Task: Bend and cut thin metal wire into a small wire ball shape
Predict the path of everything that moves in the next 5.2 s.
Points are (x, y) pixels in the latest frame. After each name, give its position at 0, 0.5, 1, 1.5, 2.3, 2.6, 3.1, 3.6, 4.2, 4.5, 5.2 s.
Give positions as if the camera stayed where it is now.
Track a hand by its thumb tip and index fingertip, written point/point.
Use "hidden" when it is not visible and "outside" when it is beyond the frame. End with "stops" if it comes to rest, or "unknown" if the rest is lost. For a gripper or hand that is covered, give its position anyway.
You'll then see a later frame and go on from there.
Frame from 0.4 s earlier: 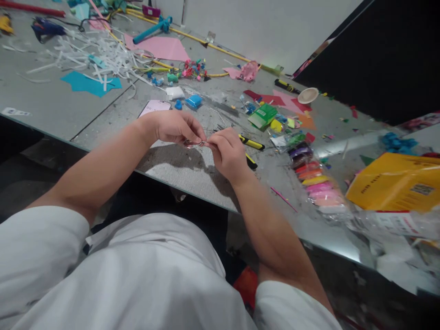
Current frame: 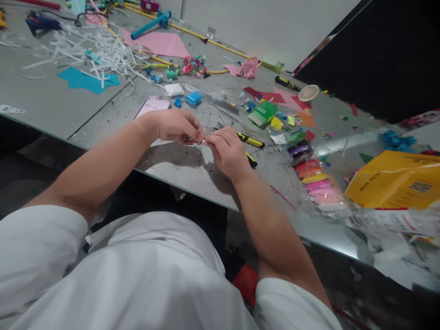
thin coiled metal wire: (194, 142) (198, 137) (198, 135) (198, 135) (197, 136) (197, 136) (197, 137) (197, 138) (200, 141) (199, 142) (207, 135)
left hand: (203, 147)/(201, 142) (205, 140)/(207, 135) (205, 139)/(203, 135) (206, 141)/(203, 136) (204, 135)/(199, 135) (202, 137)/(198, 137) (202, 136)/(197, 136) (206, 141)/(198, 138) (204, 147)/(199, 144) (201, 145)/(200, 144) (201, 138)/(200, 138)
right hand: (206, 143)/(201, 145) (212, 141)/(205, 141) (213, 140)/(204, 141) (212, 139)/(203, 143) (215, 138)/(208, 143) (210, 141)/(209, 144) (209, 141)/(207, 145) (209, 141)/(208, 147) (207, 140)/(206, 146) (206, 141)/(204, 150) (207, 138)/(214, 141)

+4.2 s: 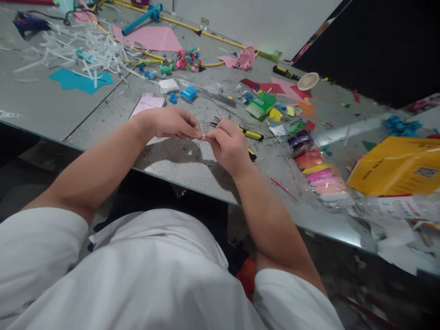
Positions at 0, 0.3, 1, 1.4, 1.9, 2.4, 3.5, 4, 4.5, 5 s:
thin coiled metal wire: (197, 137) (196, 138) (203, 130) (202, 127) (203, 124) (203, 123) (202, 129) (202, 130) (194, 121) (193, 124)
left hand: (201, 143)/(196, 139) (198, 141)/(196, 140) (198, 133)/(196, 133) (196, 130)/(195, 129) (199, 129)/(194, 127) (202, 129)/(192, 126) (198, 133)/(197, 131) (201, 135)/(195, 132) (201, 130)/(194, 126) (196, 133)/(200, 128)
right hand: (204, 135)/(203, 142) (203, 136)/(201, 146) (204, 133)/(211, 136) (211, 127)/(207, 130) (218, 122)/(214, 128) (214, 122)/(212, 131) (203, 130)/(203, 135) (202, 134)/(201, 138) (206, 126)/(212, 134) (207, 128)/(209, 134)

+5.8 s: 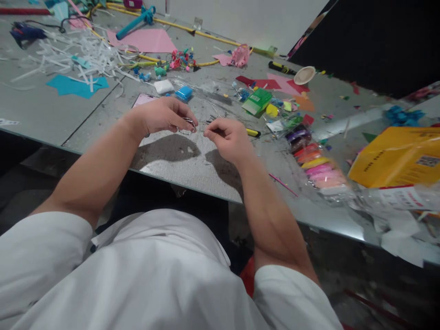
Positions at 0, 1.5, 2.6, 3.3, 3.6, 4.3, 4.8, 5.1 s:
thin coiled metal wire: (189, 125) (195, 124) (196, 124) (197, 122) (198, 125) (199, 126) (198, 126) (193, 126)
right hand: (202, 133)/(205, 137) (198, 126)/(202, 132) (202, 131)/(202, 137) (202, 130)/(199, 136) (202, 130)/(199, 136) (208, 129)/(198, 133) (206, 128)/(201, 130) (209, 129)/(200, 128)

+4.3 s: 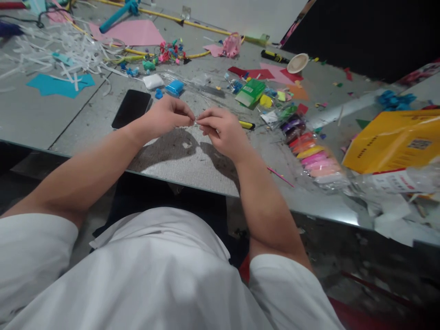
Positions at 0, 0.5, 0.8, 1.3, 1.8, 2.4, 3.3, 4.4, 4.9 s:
thin coiled metal wire: (192, 122) (191, 122) (186, 122) (189, 119) (190, 120) (189, 129) (186, 132) (185, 130) (187, 128)
left hand: (191, 125)/(191, 122) (190, 126)/(193, 121) (190, 124)/(191, 119) (191, 120)/(189, 116) (192, 124)/(191, 119) (197, 132)/(191, 128) (197, 131)/(189, 130) (190, 131)/(188, 130) (191, 126)/(188, 126)
right hand: (201, 125)/(191, 129) (199, 123)/(194, 125) (202, 124)/(193, 123) (197, 121)/(193, 123) (200, 119)/(193, 126) (200, 120)/(197, 127) (201, 122)/(198, 130) (197, 126)/(194, 130) (190, 128)/(194, 129)

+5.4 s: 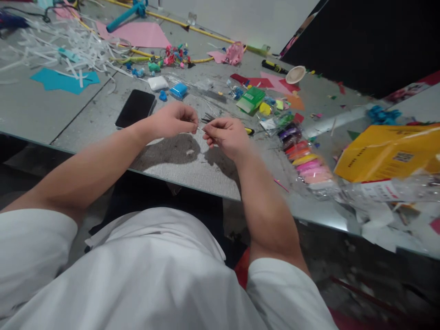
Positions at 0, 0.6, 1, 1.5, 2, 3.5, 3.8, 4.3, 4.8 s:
thin coiled metal wire: (196, 126) (187, 127) (199, 121) (198, 121) (185, 129) (201, 129) (202, 120) (199, 122) (191, 125)
left hand: (192, 131)/(194, 131) (197, 123)/(193, 122) (198, 126)/(196, 124) (196, 124)/(195, 124) (196, 125)/(194, 121) (192, 135)/(197, 134) (196, 125)/(195, 124) (196, 130)/(195, 128) (194, 124)/(191, 124)
right hand: (192, 123)/(205, 131) (196, 120)/(205, 122) (196, 113)/(207, 121) (201, 114)/(213, 114) (214, 119)/(203, 120) (206, 130)/(219, 133) (204, 121)/(214, 119) (210, 130)/(214, 131) (206, 123)/(209, 123)

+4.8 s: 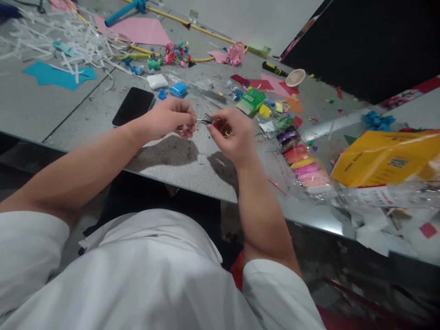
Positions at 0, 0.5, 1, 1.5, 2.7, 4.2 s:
thin coiled metal wire: (190, 126) (191, 127) (190, 122) (186, 122) (184, 116) (184, 108)
left hand: (193, 125)/(191, 124) (198, 128)/(189, 128) (193, 131)/(189, 129) (194, 132)/(189, 124) (194, 124)/(192, 115) (200, 118)/(190, 113)
right hand: (206, 124)/(208, 124) (212, 123)/(205, 130) (206, 122)/(205, 130) (207, 125)/(204, 132) (209, 125)/(207, 132) (211, 124)/(208, 132)

